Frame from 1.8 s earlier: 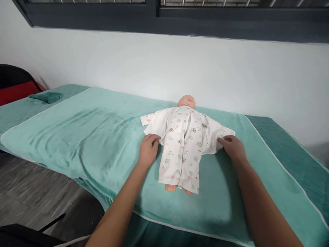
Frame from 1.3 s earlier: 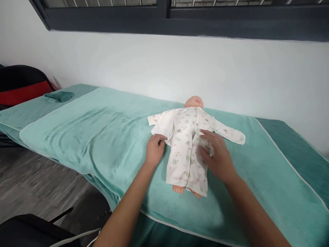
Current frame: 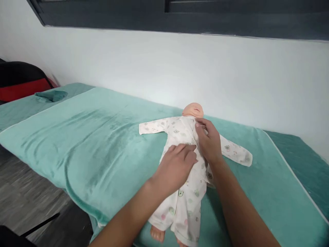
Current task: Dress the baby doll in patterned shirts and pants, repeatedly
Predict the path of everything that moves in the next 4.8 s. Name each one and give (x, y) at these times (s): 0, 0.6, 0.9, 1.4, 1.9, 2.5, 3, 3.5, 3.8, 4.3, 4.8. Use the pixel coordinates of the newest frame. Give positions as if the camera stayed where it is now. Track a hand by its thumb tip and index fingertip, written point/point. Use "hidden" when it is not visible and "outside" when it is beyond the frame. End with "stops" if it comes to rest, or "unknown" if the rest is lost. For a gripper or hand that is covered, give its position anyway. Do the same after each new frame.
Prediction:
white baby shirt with green and pink print: (187, 138) (191, 144) (191, 144) (189, 147) (192, 150) (191, 149) (190, 149) stops
left hand: (194, 157)/(195, 159) (172, 160)/(170, 169) (179, 130)/(180, 135) (193, 118)/(194, 119) (195, 116)/(195, 117) (190, 119)/(191, 121) (191, 118)/(188, 123) (188, 121)/(190, 119) (189, 120)/(193, 118) (186, 121)/(193, 120) (185, 123)/(193, 122)
right hand: (195, 124)/(194, 119) (196, 120)/(195, 116) (202, 118)/(203, 119) (197, 122)/(200, 125) (198, 116)/(197, 118) (196, 121)/(194, 122) (192, 123)/(192, 122) (194, 123)/(194, 119) (198, 122)/(195, 121) (199, 124)/(191, 123) (196, 133)/(196, 130)

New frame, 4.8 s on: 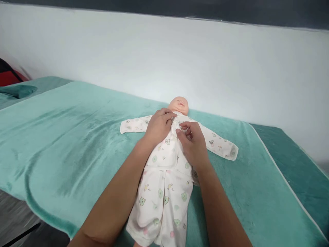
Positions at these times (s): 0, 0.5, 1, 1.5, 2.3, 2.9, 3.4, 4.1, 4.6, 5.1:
left hand: (169, 119)/(178, 117) (177, 122)/(176, 125) (175, 121)/(174, 125) (178, 121)/(175, 126) (177, 121)/(174, 128) (177, 120)/(174, 128) (178, 123)/(174, 130) (175, 126)/(174, 131) (175, 140)/(174, 140) (177, 138)/(175, 141)
right hand: (180, 129)/(180, 126) (178, 130)/(180, 129) (176, 127)/(182, 130) (181, 123)/(183, 125) (180, 127)/(181, 127) (177, 127)/(179, 123) (174, 130)/(177, 123) (177, 136)/(182, 136) (174, 145)/(177, 146) (184, 137)/(191, 145)

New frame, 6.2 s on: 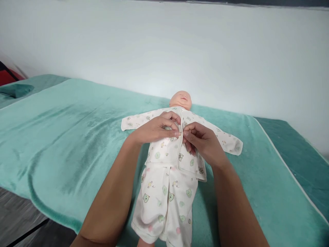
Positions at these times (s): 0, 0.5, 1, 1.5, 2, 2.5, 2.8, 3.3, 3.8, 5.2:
left hand: (181, 134)/(176, 139) (181, 138)/(176, 140) (177, 142)/(174, 144) (179, 121)/(184, 120) (177, 120)/(181, 120) (177, 121)/(179, 121) (177, 120)/(178, 123) (179, 118)/(178, 124) (177, 123)/(178, 122) (174, 118)/(184, 116)
right hand: (183, 130)/(185, 136) (180, 134)/(181, 133) (184, 128)/(185, 128) (185, 126)/(184, 120) (186, 126)/(185, 123) (184, 126)/(185, 120) (183, 126)/(184, 120) (182, 127)/(182, 121) (181, 129)/(182, 121) (182, 128)/(181, 117)

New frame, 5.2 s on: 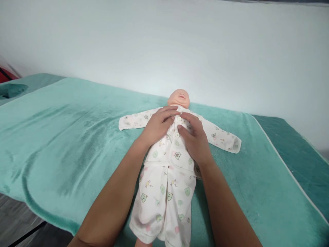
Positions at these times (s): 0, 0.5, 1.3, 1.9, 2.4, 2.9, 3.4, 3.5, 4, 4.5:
white baby shirt with green and pink print: (173, 141) (173, 140) (176, 133) (177, 133) (177, 132) (175, 132) (176, 131) (175, 131) (171, 138) (171, 138)
white baby pants with green and pink print: (164, 200) (164, 200) (164, 200) (164, 200) (164, 200) (164, 200) (164, 200) (164, 200) (163, 197) (162, 210)
left hand: (173, 117)/(182, 114) (171, 116)/(180, 107) (132, 126)/(133, 114) (117, 123)/(121, 113) (131, 124)/(130, 115) (131, 131)/(125, 119) (126, 153)/(128, 143) (125, 171)/(132, 159) (147, 240)/(147, 220) (144, 246)/(143, 233)
right hand: (180, 126)/(179, 116) (179, 117)/(177, 110) (209, 138)/(214, 128) (222, 145)/(228, 137) (230, 143)/(232, 135) (235, 137)/(238, 134) (237, 142)/(240, 136) (231, 146)/(236, 140) outside/(181, 242) outside

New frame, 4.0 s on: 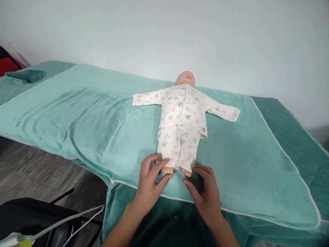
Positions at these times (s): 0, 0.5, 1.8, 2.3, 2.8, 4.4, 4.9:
bundle of white baby clothes with teal print: hidden hidden hidden hidden hidden outside (61, 205)
left hand: (168, 171)/(168, 159) (169, 168)/(169, 160) (161, 172)/(164, 166) (159, 172)/(162, 167) (158, 108)/(160, 108) (49, 210)/(42, 199) unknown
right hand: (188, 177)/(192, 169) (200, 174)/(202, 169) (188, 173)/(189, 172) (192, 180)/(192, 180) (203, 109)/(201, 115) unknown

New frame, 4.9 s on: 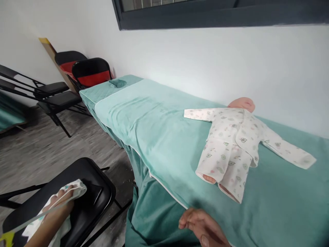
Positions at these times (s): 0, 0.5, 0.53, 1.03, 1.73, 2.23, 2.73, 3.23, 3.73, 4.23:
white baby shirt with green and pink print: (236, 130) (236, 130) (236, 130) (236, 130) (236, 130) (236, 135) (234, 136) (234, 136) (235, 136) (238, 133)
bundle of white baby clothes with teal print: (111, 178) (154, 148) (157, 146) (210, 141) outside stops
right hand: (207, 240)/(190, 221) (180, 200)/(187, 158) (183, 196)/(191, 154) (245, 167)/(259, 146) (285, 159)/(293, 150) (252, 116)/(248, 114) (253, 117)/(251, 114) (252, 117)/(250, 112) (254, 118)/(252, 113) (251, 129)/(248, 123)

